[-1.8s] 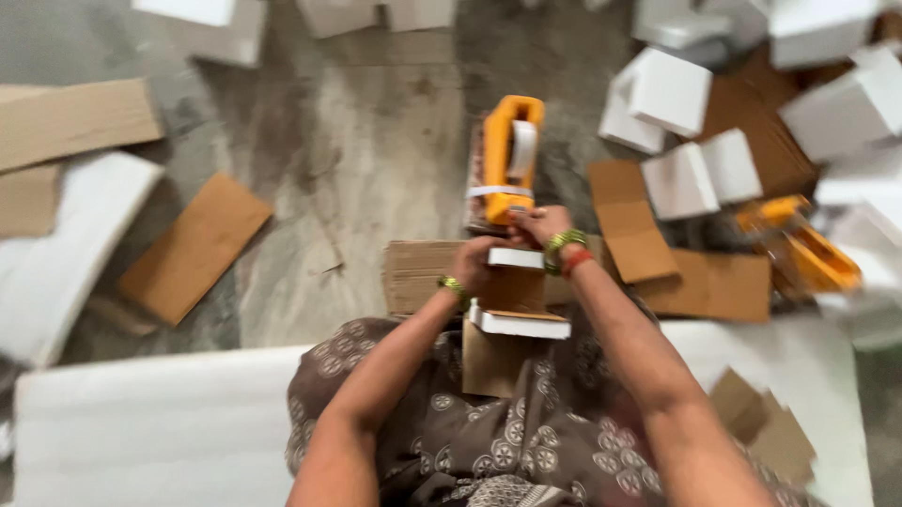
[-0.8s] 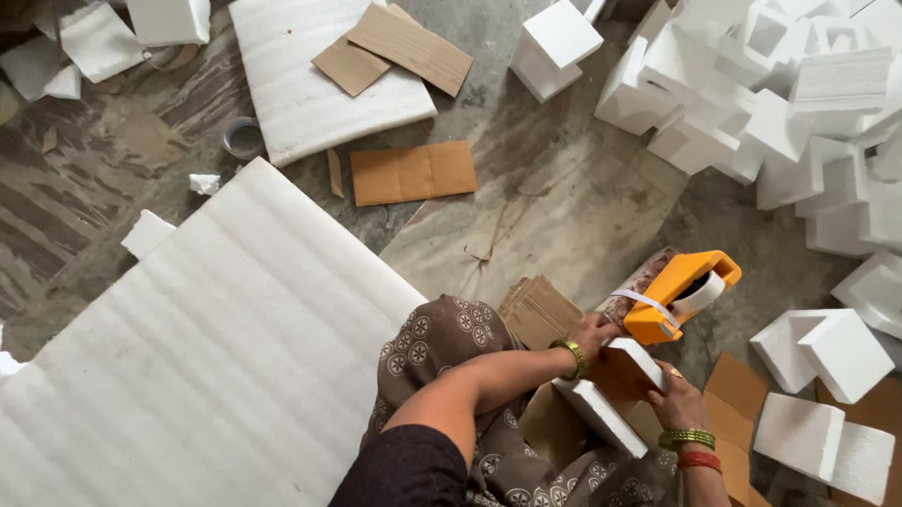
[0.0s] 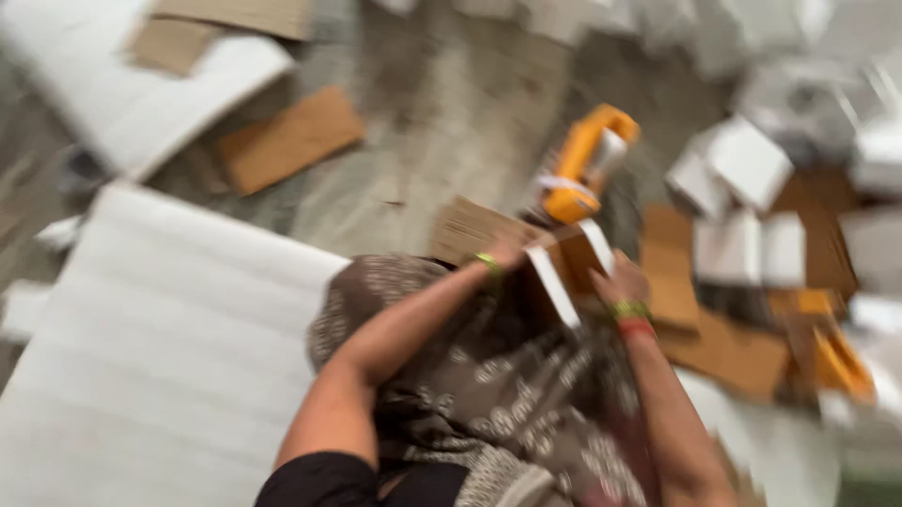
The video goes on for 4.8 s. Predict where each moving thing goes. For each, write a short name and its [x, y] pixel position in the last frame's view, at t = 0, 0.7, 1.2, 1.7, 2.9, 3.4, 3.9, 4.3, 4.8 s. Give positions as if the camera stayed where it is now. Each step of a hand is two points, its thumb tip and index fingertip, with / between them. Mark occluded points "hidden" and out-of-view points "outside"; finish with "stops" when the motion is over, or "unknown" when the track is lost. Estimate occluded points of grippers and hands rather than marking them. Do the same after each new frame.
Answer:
white foam U-channel lined with cardboard: [569, 272] [561, 264] [566, 260] [541, 261] [547, 251] [551, 254] [542, 259] [548, 256] [558, 261]
left hand: [542, 242]/[537, 239] [522, 265]/[511, 268] [532, 238]/[552, 210] [537, 226]/[565, 209] [548, 230]/[569, 210] [550, 233]/[573, 214] [545, 230]/[574, 215] [546, 229]/[575, 214] [553, 237]/[578, 219]
right hand: [589, 271]/[611, 260] [589, 269]/[610, 258] [596, 286]/[601, 305] [528, 265]/[524, 252] [576, 185]/[575, 197] [572, 261]/[568, 261] [556, 259]/[569, 253] [585, 240]/[587, 235] [578, 211]/[575, 213]

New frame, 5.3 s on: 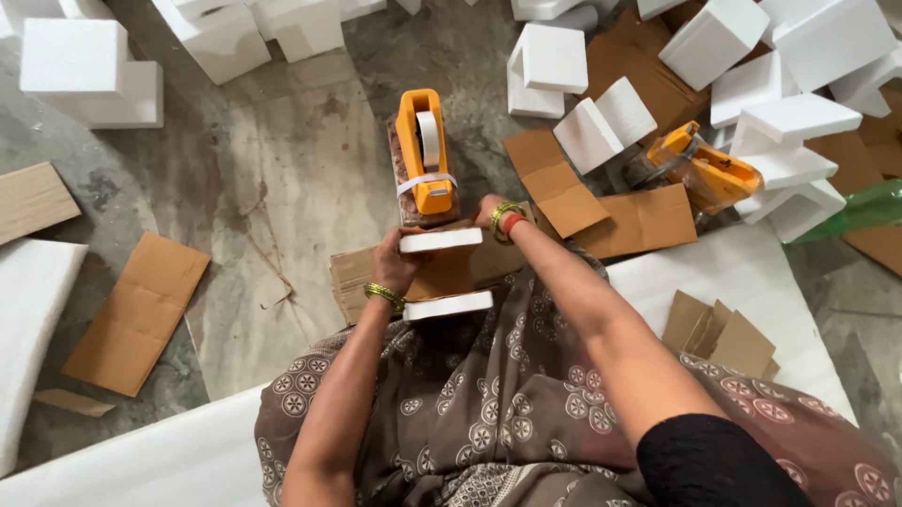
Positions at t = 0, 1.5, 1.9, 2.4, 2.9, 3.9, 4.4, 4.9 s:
white foam U-channel lined with cardboard: [443, 275] [473, 276] [471, 274] [476, 275] [472, 273] [460, 257] [464, 253] [467, 249]
left hand: [434, 253]/[420, 233] [454, 254]/[448, 232] [451, 256]/[443, 234] [454, 252]/[432, 222] [450, 261]/[440, 239] [427, 253]/[430, 233] [443, 232]/[430, 216] [446, 230]/[439, 215]
right hand: [464, 229]/[473, 220] [466, 255]/[469, 257] [433, 204]/[443, 214] [438, 230]/[450, 220] [477, 259]/[472, 224] [518, 251]/[494, 223] [431, 170]/[443, 177] [466, 188]/[463, 193]

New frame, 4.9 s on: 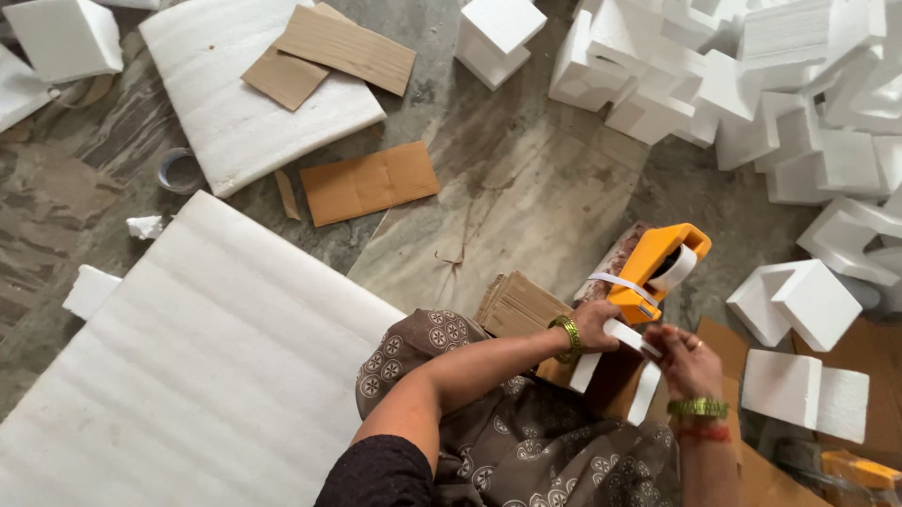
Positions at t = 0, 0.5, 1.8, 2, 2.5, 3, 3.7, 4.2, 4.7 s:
white foam U-channel lined with cardboard: [619, 369] [617, 360] [604, 364] [606, 365] [612, 378] [614, 380] [601, 382] [603, 463] hidden
left hand: [618, 339]/[622, 323] [619, 339]/[622, 322] [611, 339]/[628, 324] [613, 338]/[627, 322] [609, 346]/[622, 332] [612, 349]/[620, 332] [604, 353]/[619, 322] [542, 251]/[536, 227] [529, 296]/[530, 273]
right hand: [673, 329]/[664, 329] [635, 371]/[646, 361] [584, 352]/[591, 348] [583, 355]/[598, 343] [654, 319]/[652, 319] [630, 319]/[626, 321] [624, 352]/[637, 337] [626, 360]/[634, 350] [761, 256]/[804, 216]

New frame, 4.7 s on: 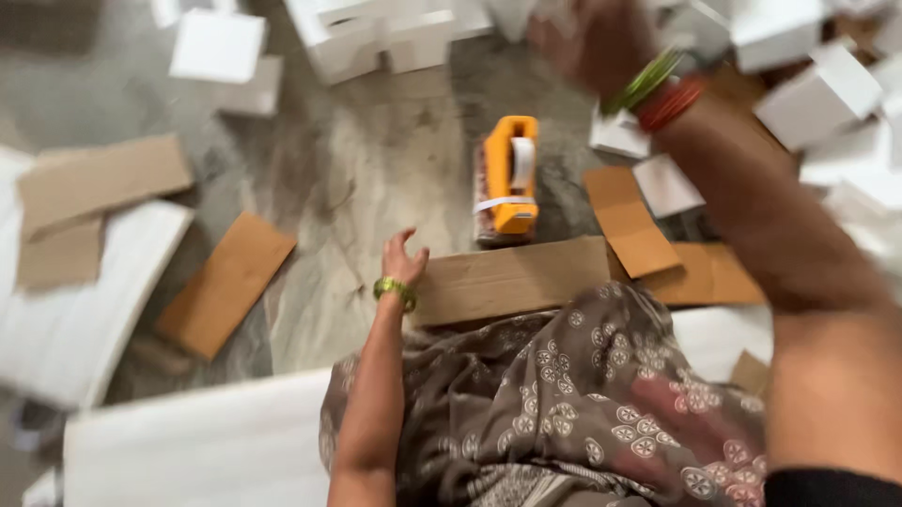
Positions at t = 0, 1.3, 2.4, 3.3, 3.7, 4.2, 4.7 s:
white foam U-channel: [671, 184] [596, 221] [543, 232] [537, 233] [541, 235] [547, 226] [541, 234]
tan cardboard strip: [510, 280] [510, 252] [482, 253] [582, 229] [606, 215] [584, 221] [569, 232]
left hand: [423, 247]/[408, 228] [438, 254]/[413, 246] [421, 253]/[409, 234] [480, 232]/[480, 224] [512, 243]/[477, 215] [516, 235]/[481, 209] [506, 239]/[474, 211]
right hand: [537, 74]/[534, 15] [539, 247]/[551, 222] [486, 252]/[512, 220] [489, 254]/[495, 223] [560, 226]/[551, 221] [598, 225]/[610, 220] [573, 229]/[565, 219]

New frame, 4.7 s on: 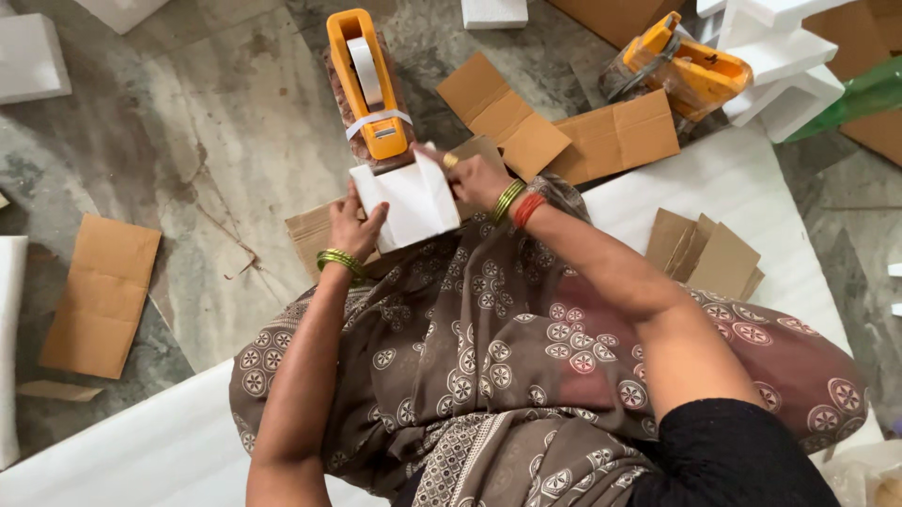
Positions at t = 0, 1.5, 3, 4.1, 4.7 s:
white foam U-channel: [406, 200] [405, 204] [417, 217] [409, 211] [409, 209]
orange-brown creased cardboard strip: [502, 115] [509, 37] [418, 220] [411, 215] [410, 211]
tan cardboard strip: [448, 189] [434, 270] [448, 280] [442, 277] [441, 276]
left hand: [387, 205]/[350, 179] [389, 185]/[369, 163] [396, 199]/[386, 168] [393, 188]/[350, 157] [387, 196]/[373, 173]
right hand: [454, 184]/[445, 174] [513, 63]/[522, 51] [432, 197]/[431, 189] [433, 189]/[428, 178] [428, 171]/[416, 154]

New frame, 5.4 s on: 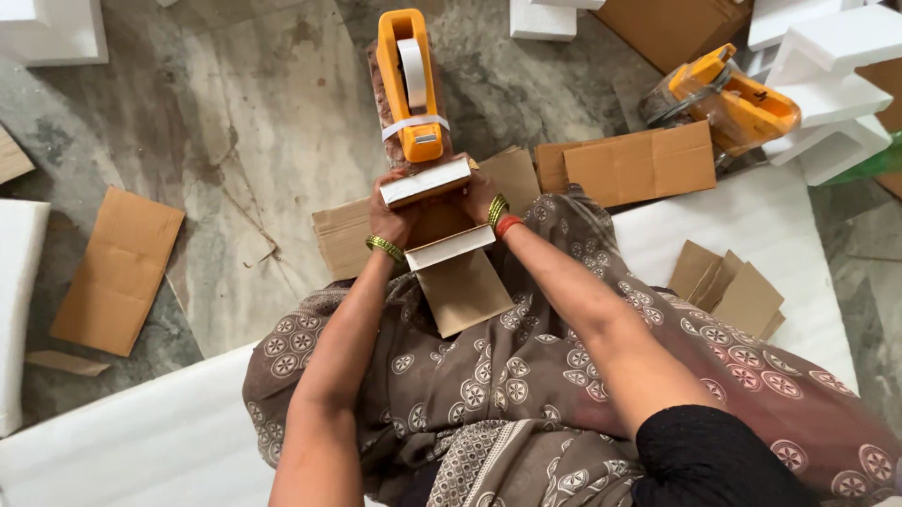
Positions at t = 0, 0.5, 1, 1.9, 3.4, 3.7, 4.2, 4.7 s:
white foam U-channel: [438, 214] [441, 218] [419, 217] [426, 221] [436, 228] [427, 224] [447, 224] [456, 219]
orange-brown creased cardboard strip: [440, 218] [441, 220] [420, 215] [426, 220] [436, 226] [426, 224] [446, 223] [448, 223]
tan cardboard strip: [464, 292] [459, 294] [437, 288] [436, 294] [441, 297] [428, 303] [443, 296] [452, 296]
left hand: [424, 202]/[401, 177] [414, 198]/[426, 163] [403, 195]/[406, 168] [404, 195]/[416, 171] [406, 202]/[410, 177] [404, 204]/[397, 181] [424, 200]/[418, 179] [425, 211]/[431, 173]
right hand: [447, 192]/[453, 174] [460, 190]/[453, 172] [414, 123]/[425, 131] [445, 219]/[444, 215] [433, 174]/[443, 172] [434, 148]/[441, 141] [427, 180]/[426, 185] [441, 220]/[441, 217]

